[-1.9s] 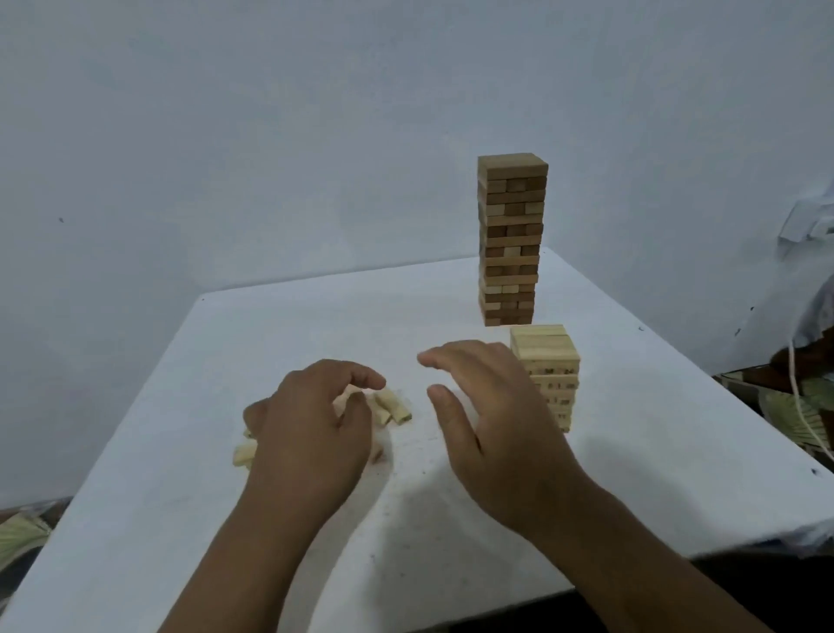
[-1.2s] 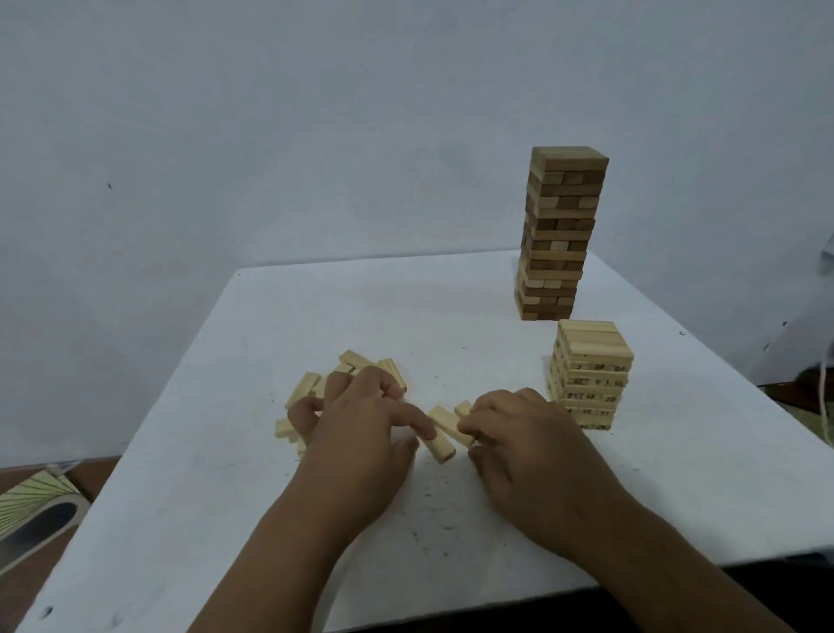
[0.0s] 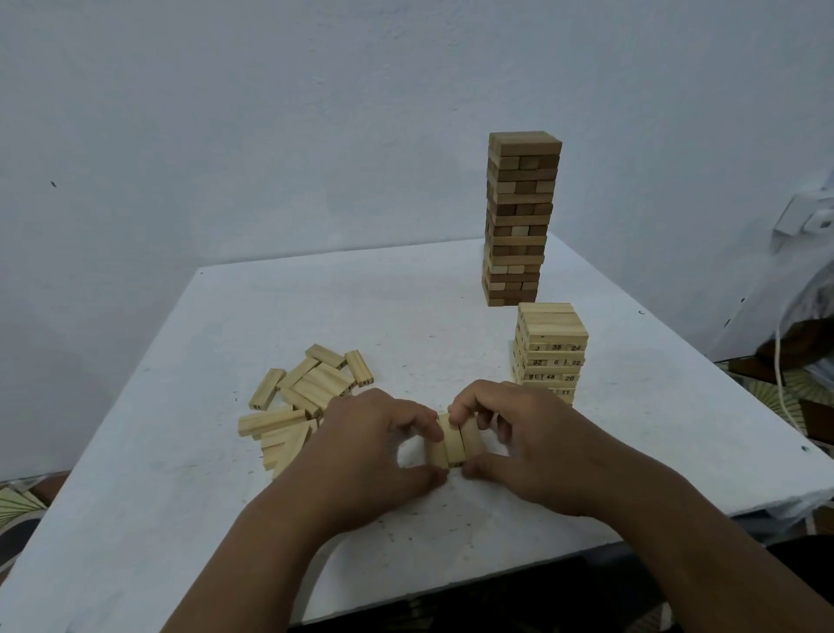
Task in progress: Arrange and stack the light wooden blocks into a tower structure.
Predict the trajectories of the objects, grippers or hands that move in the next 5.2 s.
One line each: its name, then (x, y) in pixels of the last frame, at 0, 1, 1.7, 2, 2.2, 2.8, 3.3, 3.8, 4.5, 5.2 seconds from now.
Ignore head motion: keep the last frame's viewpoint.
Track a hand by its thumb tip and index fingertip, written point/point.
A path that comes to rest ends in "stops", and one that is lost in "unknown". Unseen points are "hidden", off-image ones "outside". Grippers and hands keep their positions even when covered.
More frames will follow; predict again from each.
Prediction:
set of three light wooden blocks: (453, 441) (536, 316) (554, 308) stops
set of three light wooden blocks: hidden hidden hidden hidden hidden hidden hidden (313, 397) (413, 429) (428, 432)
left hand: (450, 472)/(444, 438) (544, 352)/(516, 277) (559, 332)/(541, 258) (558, 335)/(541, 259) (557, 334)/(540, 257) (546, 310)/(533, 237) (368, 353)/(379, 340) (304, 408)/(314, 386) (411, 433)/(423, 426) (372, 423)/(377, 427)
right hand: (461, 471)/(452, 423) (547, 348)/(549, 298) (558, 331)/(561, 271) (555, 333)/(560, 274) (555, 335)/(557, 277) (558, 322)/(563, 263) (416, 352)/(404, 316) (342, 419)/(317, 382) (430, 443)/(416, 442) (436, 444)/(437, 435)

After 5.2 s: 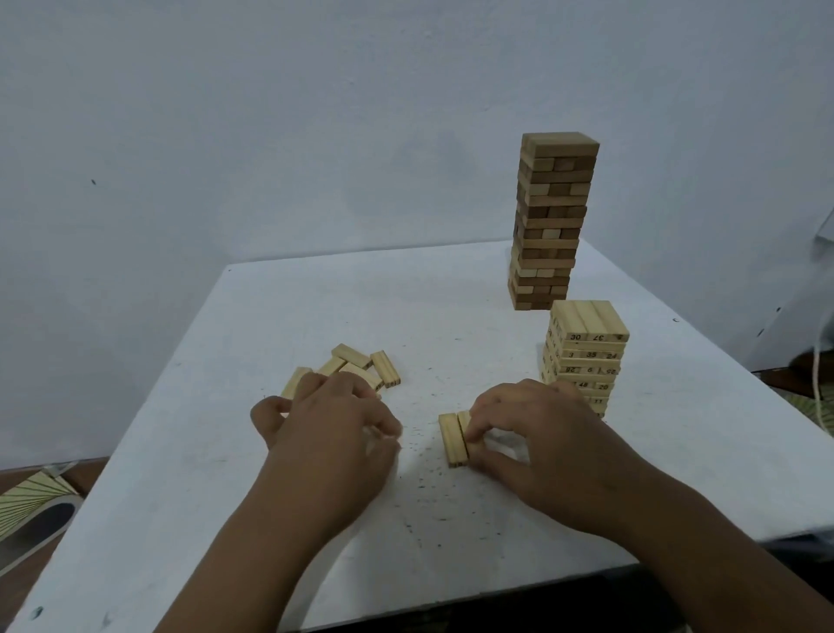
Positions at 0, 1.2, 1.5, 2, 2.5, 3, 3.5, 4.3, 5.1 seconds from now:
set of three light wooden blocks: (457, 437) (461, 450) (460, 453) (461, 458) (464, 452) (564, 282) (600, 304) (591, 308) (591, 308)
set of three light wooden blocks: hidden hidden hidden hidden hidden hidden (402, 371) (402, 371) (352, 379)
left hand: (400, 425)/(405, 430) (422, 451)/(439, 455) (449, 459)/(444, 440) (448, 491)/(439, 456) (443, 485)/(441, 449) (538, 322)/(505, 278) (582, 321)/(550, 279) (571, 331)/(532, 276) (328, 400)/(347, 382)
right hand: (465, 450)/(466, 440) (457, 489)/(456, 439) (445, 495)/(454, 448) (479, 492)/(464, 458) (483, 490)/(470, 449) (592, 316)/(623, 274) (620, 326)/(651, 279) (622, 324)/(655, 265) (363, 391)/(339, 372)

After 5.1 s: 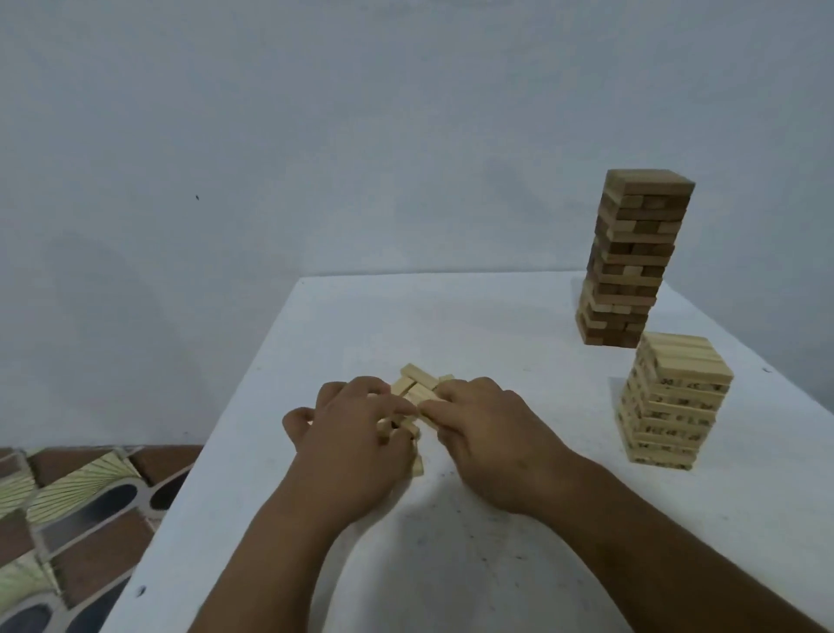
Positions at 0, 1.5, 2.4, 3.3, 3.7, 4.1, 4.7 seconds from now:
set of three light wooden blocks: (427, 401) (585, 490) (586, 511) (708, 398) (724, 331) (704, 343) (697, 346)
left hand: (405, 420)/(422, 403) (555, 465)/(566, 456) (564, 519)/(561, 476) (686, 441)/(679, 361) (722, 358)/(700, 287) (692, 364)/(679, 297) (660, 360)/(662, 336)
right hand: (437, 414)/(412, 392) (575, 535)/(592, 500) (587, 556)/(589, 500) (722, 463)/(722, 389) (731, 367)/(738, 285) (717, 372)/(715, 281) (739, 359)/(727, 340)

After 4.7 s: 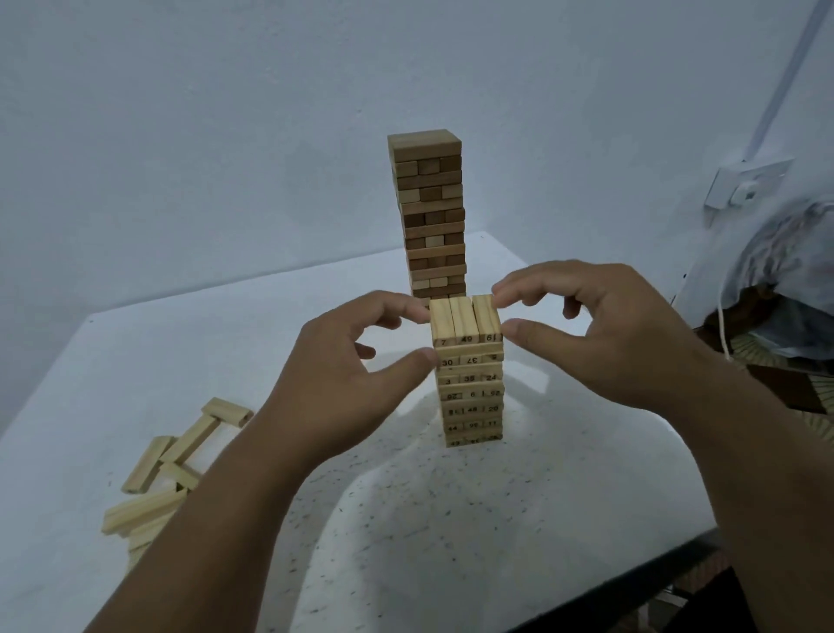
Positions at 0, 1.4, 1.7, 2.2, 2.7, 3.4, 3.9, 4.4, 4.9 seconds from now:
set of three light wooden blocks: (146, 542) (146, 542) (146, 542) (146, 542) (146, 542) (146, 542) (168, 561) (297, 541) (315, 541)
left hand: (434, 342)/(432, 316) (447, 342)/(431, 326) (448, 342)/(432, 328) (450, 341)/(430, 331) (449, 334)/(427, 322) (113, 541)/(110, 537) (105, 573)/(133, 543) (278, 575)/(244, 572) (187, 560)/(203, 522)
right hand: (505, 325)/(493, 307) (503, 322)/(491, 311) (501, 323)/(493, 313) (503, 319)/(492, 311) (500, 319)/(492, 308) (207, 511)/(187, 478) (171, 582)/(172, 562) (310, 572)/(320, 527) (308, 582)/(304, 516)

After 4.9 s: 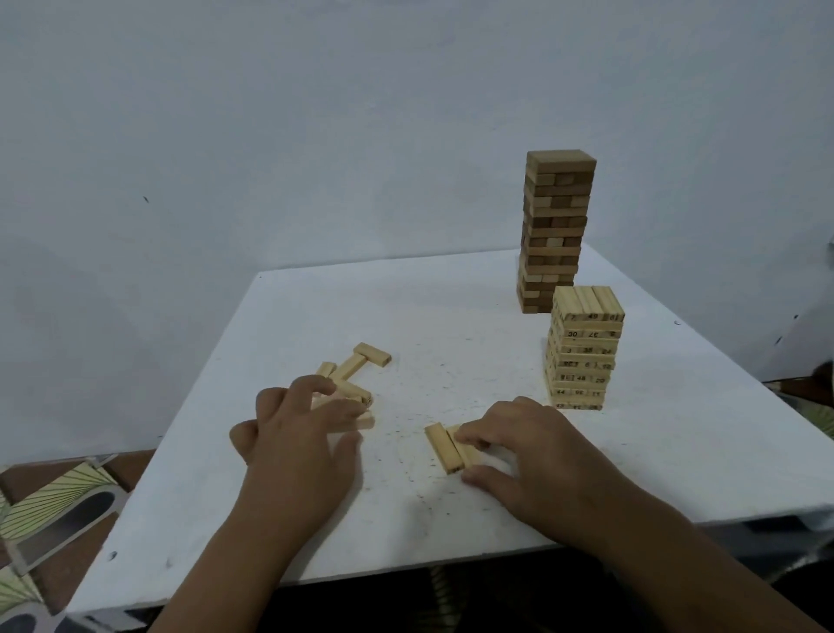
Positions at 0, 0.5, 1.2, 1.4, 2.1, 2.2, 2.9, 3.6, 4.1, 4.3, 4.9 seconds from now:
set of three light wooden blocks: (453, 446) (440, 448) (448, 449) (446, 450) (446, 458) (445, 458) (471, 372) (592, 282) (590, 297) stops
left hand: (355, 444)/(370, 419) (404, 464)/(417, 458) (432, 466)/(432, 449) (403, 449)/(432, 444) (424, 485)/(420, 465) (426, 485)/(420, 465) (452, 406)/(428, 378) (580, 296)/(558, 266) (587, 300)/(564, 260) (568, 265)/(552, 248) (585, 278)/(569, 271)
right hand: (453, 467)/(446, 428) (448, 469)/(440, 434) (433, 482)/(445, 441) (419, 496)/(443, 447) (462, 491)/(441, 454) (463, 490)/(443, 456) (494, 406)/(504, 372) (613, 293)/(639, 257) (611, 310)/(630, 266) (681, 260)/(641, 241) (668, 277)/(604, 262)

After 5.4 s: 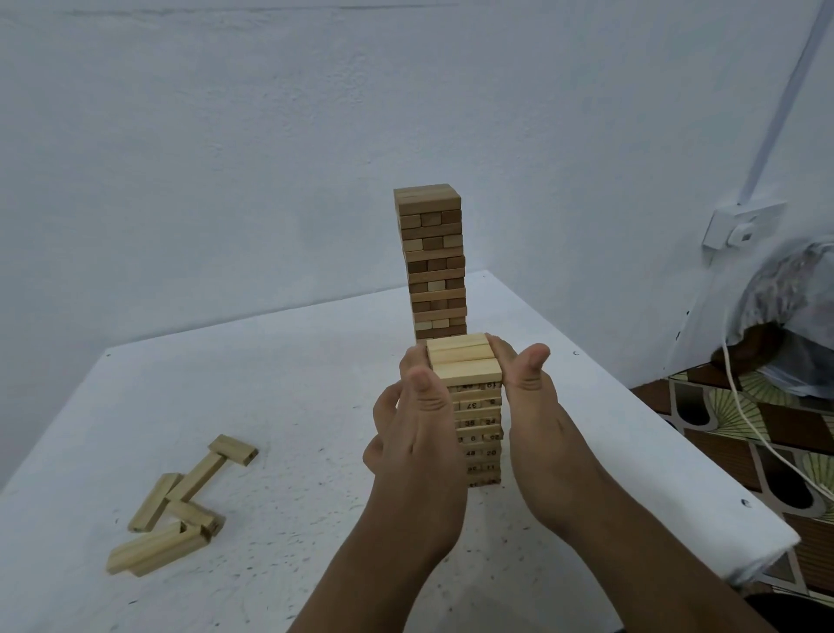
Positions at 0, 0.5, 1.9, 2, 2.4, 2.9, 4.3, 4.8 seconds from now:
set of three light wooden blocks: (167, 540) (167, 540) (198, 552) (231, 552) (342, 563) (370, 551) (452, 352) (461, 338)
left hand: (435, 364)/(459, 333) (396, 348)/(412, 324) (99, 563)/(147, 527) (126, 563)/(168, 539) (263, 561)/(288, 586) (319, 588)/(342, 560) (459, 400)/(426, 319) (463, 365)/(431, 288)
right hand: (523, 347)/(458, 330) (524, 341)/(498, 299) (178, 596)/(199, 566) (209, 603)/(235, 573) (323, 594)/(358, 575) (371, 602)/(372, 562) (459, 390)/(456, 280) (469, 361)/(462, 263)

